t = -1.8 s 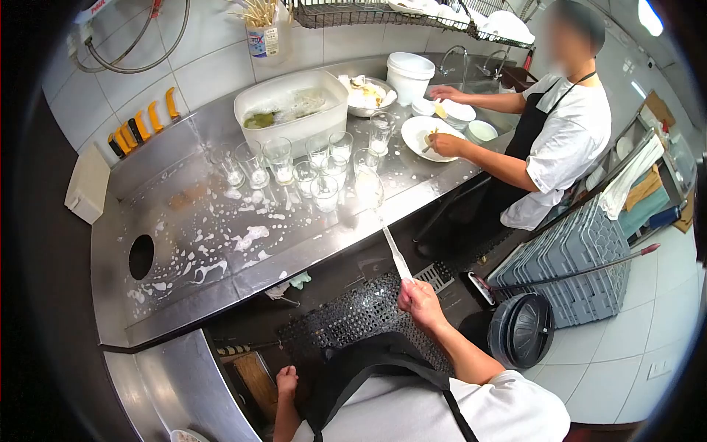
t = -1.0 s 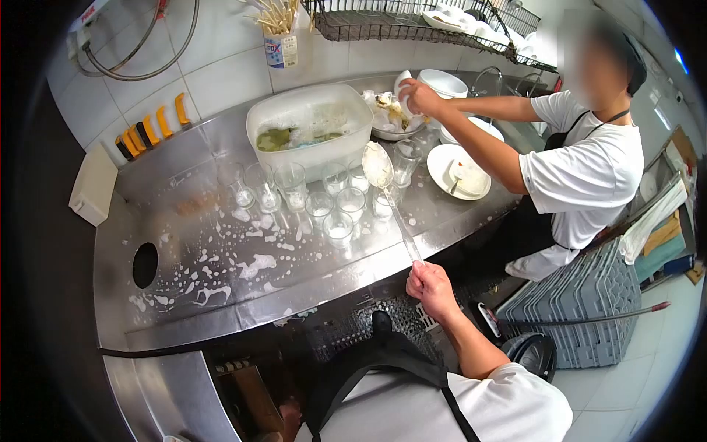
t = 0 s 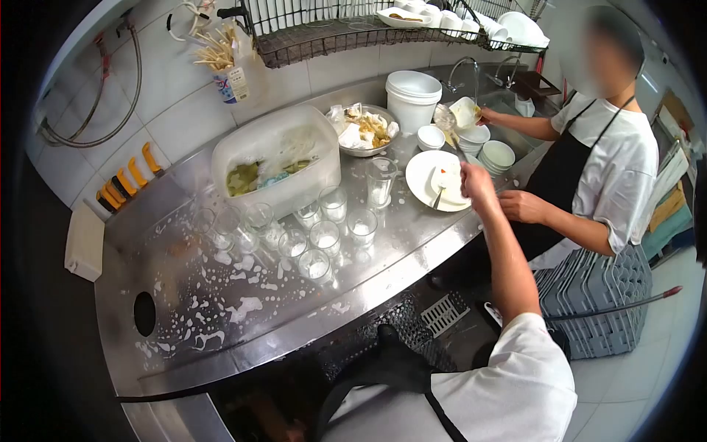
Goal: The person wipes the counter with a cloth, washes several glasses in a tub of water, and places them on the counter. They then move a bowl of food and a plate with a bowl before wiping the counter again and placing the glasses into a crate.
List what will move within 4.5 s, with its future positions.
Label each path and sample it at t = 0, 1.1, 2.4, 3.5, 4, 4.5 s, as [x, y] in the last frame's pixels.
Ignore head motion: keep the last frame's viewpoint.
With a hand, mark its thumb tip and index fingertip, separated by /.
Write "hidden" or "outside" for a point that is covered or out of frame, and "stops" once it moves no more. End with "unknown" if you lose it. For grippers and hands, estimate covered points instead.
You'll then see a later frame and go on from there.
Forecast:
left hand: [299, 414]/[301, 418] [324, 400]/[327, 406] [314, 441]/[314, 441] outside outside outside
right hand: [461, 173]/[457, 172] [456, 143]/[458, 143] [494, 222]/[485, 222] [425, 404]/[426, 404] [405, 421]/[408, 417] [434, 437]/[439, 431]

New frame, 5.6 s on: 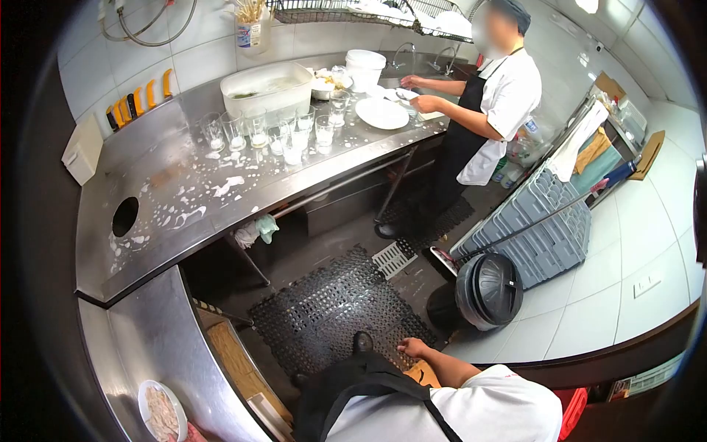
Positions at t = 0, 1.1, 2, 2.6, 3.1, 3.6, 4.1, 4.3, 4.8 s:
white bowl of shredded chicken: [162, 412] [198, 377] [389, 284] [438, 248] [443, 251] [442, 250] [436, 253] stops
left hand: [175, 429]/[158, 420] [200, 415]/[192, 392] [370, 314]/[368, 286] [412, 252]/[419, 243] [415, 245]/[427, 247] [415, 247]/[427, 245] [411, 253]/[421, 247] stops
right hand: [395, 348]/[400, 344] [399, 347]/[403, 345] [444, 360]/[444, 363] [430, 388]/[428, 387] [406, 390]/[404, 390] [400, 395]/[397, 396] [408, 397]/[405, 400] stops

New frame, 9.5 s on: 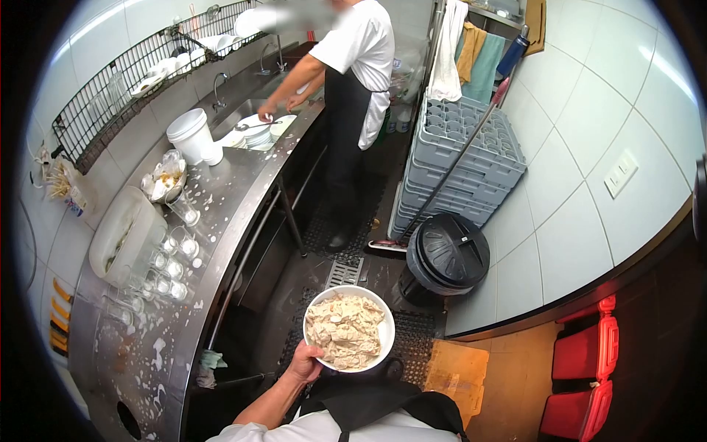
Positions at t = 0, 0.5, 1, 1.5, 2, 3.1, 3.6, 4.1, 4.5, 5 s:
white bowl of shredded chicken: [350, 329] [350, 329] [352, 330] [353, 330] [360, 330] [344, 371] [318, 424] outside outside outside
right hand: [432, 408]/[431, 408] [431, 408]/[430, 407] [430, 404]/[429, 404] [429, 406]/[428, 407] [430, 409]/[428, 408] [448, 356]/[444, 355] [448, 367]/[445, 368] [420, 356]/[421, 356] [364, 321]/[361, 322] [353, 294]/[353, 294]

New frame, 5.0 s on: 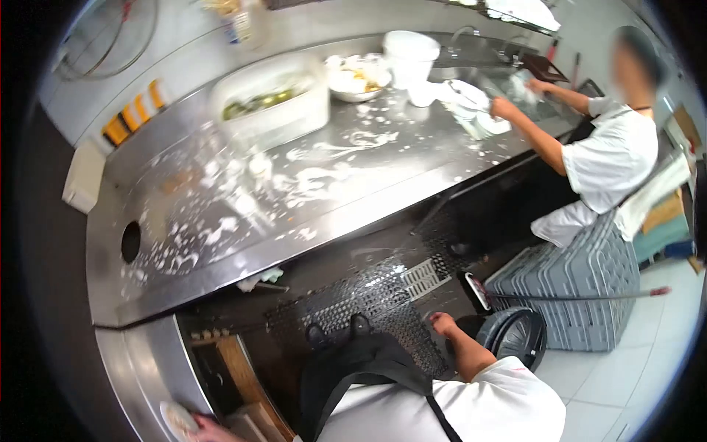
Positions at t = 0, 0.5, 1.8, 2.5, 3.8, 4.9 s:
left hand: [184, 422]/[182, 414] [176, 405]/[180, 403] [182, 274]/[199, 283] [191, 285]/[177, 288] [190, 283]/[182, 284] [181, 273]/[181, 306]
right hand: [432, 320]/[432, 320] [415, 328]/[417, 327] [450, 206]/[451, 212] [463, 161]/[477, 175] [472, 158]/[474, 175] [474, 158]/[476, 175]

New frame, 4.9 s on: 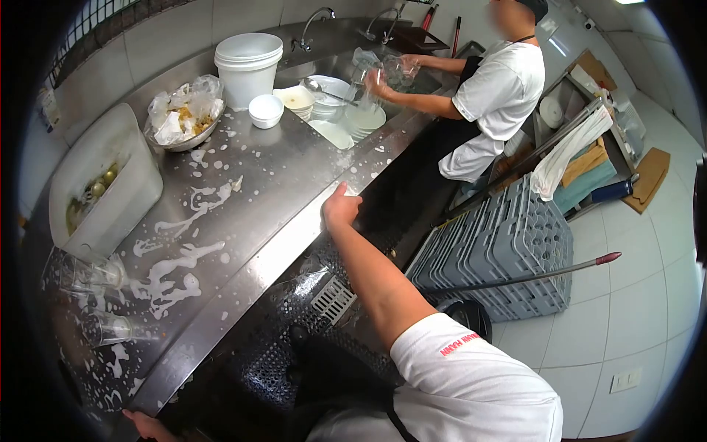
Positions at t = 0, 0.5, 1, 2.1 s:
left hand: [117, 406]/[139, 433] [133, 414]/[112, 400] [132, 412]/[117, 415] [127, 407]/[110, 402]

